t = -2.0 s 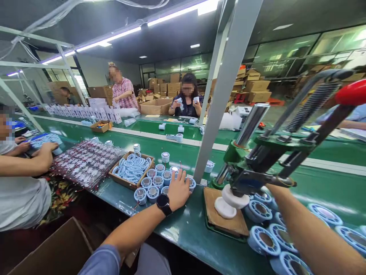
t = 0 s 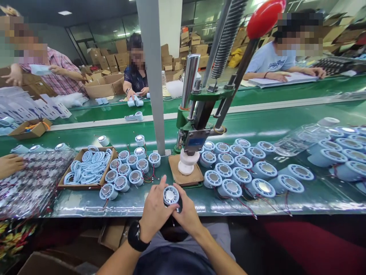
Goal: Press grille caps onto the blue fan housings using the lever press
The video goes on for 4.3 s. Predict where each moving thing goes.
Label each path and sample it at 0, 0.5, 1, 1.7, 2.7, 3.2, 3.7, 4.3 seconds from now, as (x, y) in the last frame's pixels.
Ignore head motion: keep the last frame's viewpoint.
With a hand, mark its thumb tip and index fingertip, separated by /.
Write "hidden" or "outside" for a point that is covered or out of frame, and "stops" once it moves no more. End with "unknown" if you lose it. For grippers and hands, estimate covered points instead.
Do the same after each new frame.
press lever with red knob: (266, 18) (266, 18) (266, 18) (252, 24) (264, 15) (258, 23) stops
blue fan housing: (171, 198) (169, 197) (167, 198) (187, 166) (186, 168) (158, 175) stops
blue fan housing: hidden hidden hidden hidden hidden hidden (227, 199) (191, 199)
blue ring grille cap: (170, 196) (169, 195) (168, 196) hidden (186, 164) (158, 173) stops
left hand: (172, 203)/(164, 176) (168, 203)/(165, 177) (170, 203)/(162, 180) (195, 167)/(190, 154) (191, 175)/(184, 157) (160, 180)/(155, 165) (71, 159)/(75, 165) (155, 207)/(156, 199)
right hand: (173, 205)/(172, 186) (174, 205)/(175, 180) (175, 205)/(167, 185) outside/(232, 47) outside/(262, 32) unknown

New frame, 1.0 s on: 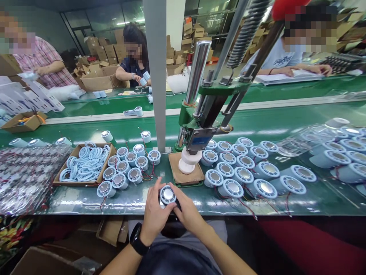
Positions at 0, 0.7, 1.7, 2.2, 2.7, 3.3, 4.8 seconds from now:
press lever with red knob: (288, 6) (279, 2) outside outside stops
blue fan housing: (167, 197) (190, 167) (189, 170) (154, 178) (159, 173) stops
blue fan housing: hidden hidden hidden hidden (229, 200) (192, 199) (176, 198)
blue ring grille cap: (168, 195) hidden (189, 166) (154, 176) (158, 171) stops
blue ring grille cap: hidden hidden hidden hidden hidden (154, 198) (176, 195)
left hand: (170, 203)/(162, 179) (197, 166)/(191, 153) (192, 175)/(185, 156) (159, 178)/(155, 163) (66, 156)/(70, 162) (154, 206)/(156, 198) (175, 203)/(173, 181)
right hand: (175, 204)/(167, 184) outside/(248, 34) outside/(283, 16) unknown

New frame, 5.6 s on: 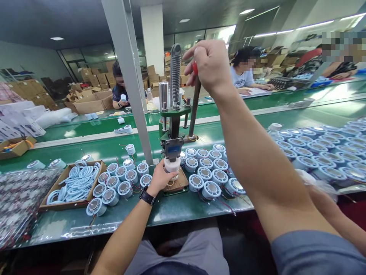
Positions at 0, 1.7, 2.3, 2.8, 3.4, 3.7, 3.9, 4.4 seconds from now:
blue fan housing: (172, 173) (153, 203) (146, 189) stops
blue fan housing: hidden hidden hidden (185, 217) (171, 203) (173, 207) (169, 207) (151, 212)
blue ring grille cap: hidden (153, 200) (147, 186) stops
blue ring grille cap: hidden hidden hidden hidden (130, 208) (142, 209) (142, 207) (151, 209)
left hand: (177, 172)/(173, 161) (155, 213)/(150, 192) (146, 203)/(140, 183) (69, 173)/(66, 173) (121, 197)/(124, 192) (143, 212)/(141, 198) (142, 216)/(142, 196) (149, 216)/(143, 192)

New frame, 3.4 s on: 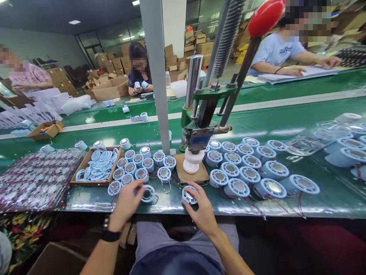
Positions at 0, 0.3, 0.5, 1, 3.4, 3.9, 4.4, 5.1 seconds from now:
blue fan housing: (190, 196) (192, 199) (188, 200) (168, 201) (158, 201) (153, 182) stops
blue fan housing: hidden hidden hidden hidden hidden hidden (226, 203) (184, 198)
blue ring grille cap: (148, 194) (159, 196) (159, 194) (168, 198) (159, 199) (153, 180) stops
left hand: (139, 182)/(142, 179) (159, 199)/(157, 185) (158, 202)/(158, 184) (166, 204)/(161, 181) (160, 205)/(156, 188) (112, 173)/(116, 166) (90, 153)/(90, 153) (179, 198)/(180, 191)
right hand: (186, 199)/(183, 190) (189, 202)/(188, 190) (186, 203)/(186, 191) (173, 205)/(172, 189) unknown

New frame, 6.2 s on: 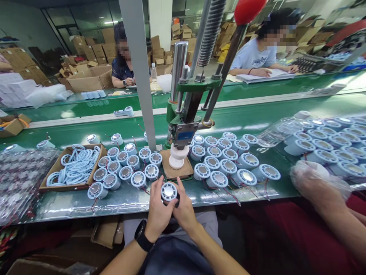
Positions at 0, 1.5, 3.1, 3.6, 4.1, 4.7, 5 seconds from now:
press lever with red knob: (249, 8) outside (249, 6) stops
blue fan housing: (169, 194) (179, 161) (171, 161) (158, 191) (152, 184) stops
blue fan housing: hidden hidden hidden hidden (211, 187) (184, 189) (182, 190)
blue ring grille cap: (169, 191) hidden (171, 160) (158, 190) (152, 182) stops
left hand: (169, 198)/(162, 177) (185, 160)/(180, 149) (178, 164)/(171, 154) (162, 201)/(166, 186) (89, 174)/(94, 166) (85, 163)/(82, 161) unknown
right hand: (170, 197)/(177, 177) outside/(233, 35) unknown

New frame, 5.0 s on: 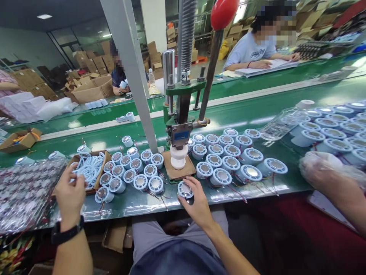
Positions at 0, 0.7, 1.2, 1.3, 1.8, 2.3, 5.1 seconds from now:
blue fan housing: (185, 190) (179, 194) (179, 193) (179, 194) (180, 194) (172, 184) (133, 197)
blue ring grille cap: hidden (178, 192) (179, 191) (179, 192) (179, 192) (172, 182) (132, 195)
right hand: (182, 194)/(181, 181) (182, 200)/(172, 186) (181, 200)/(182, 178) (180, 199)/(182, 178) (182, 200)/(179, 179) (207, 117)/(204, 88) (230, 140)/(231, 127)

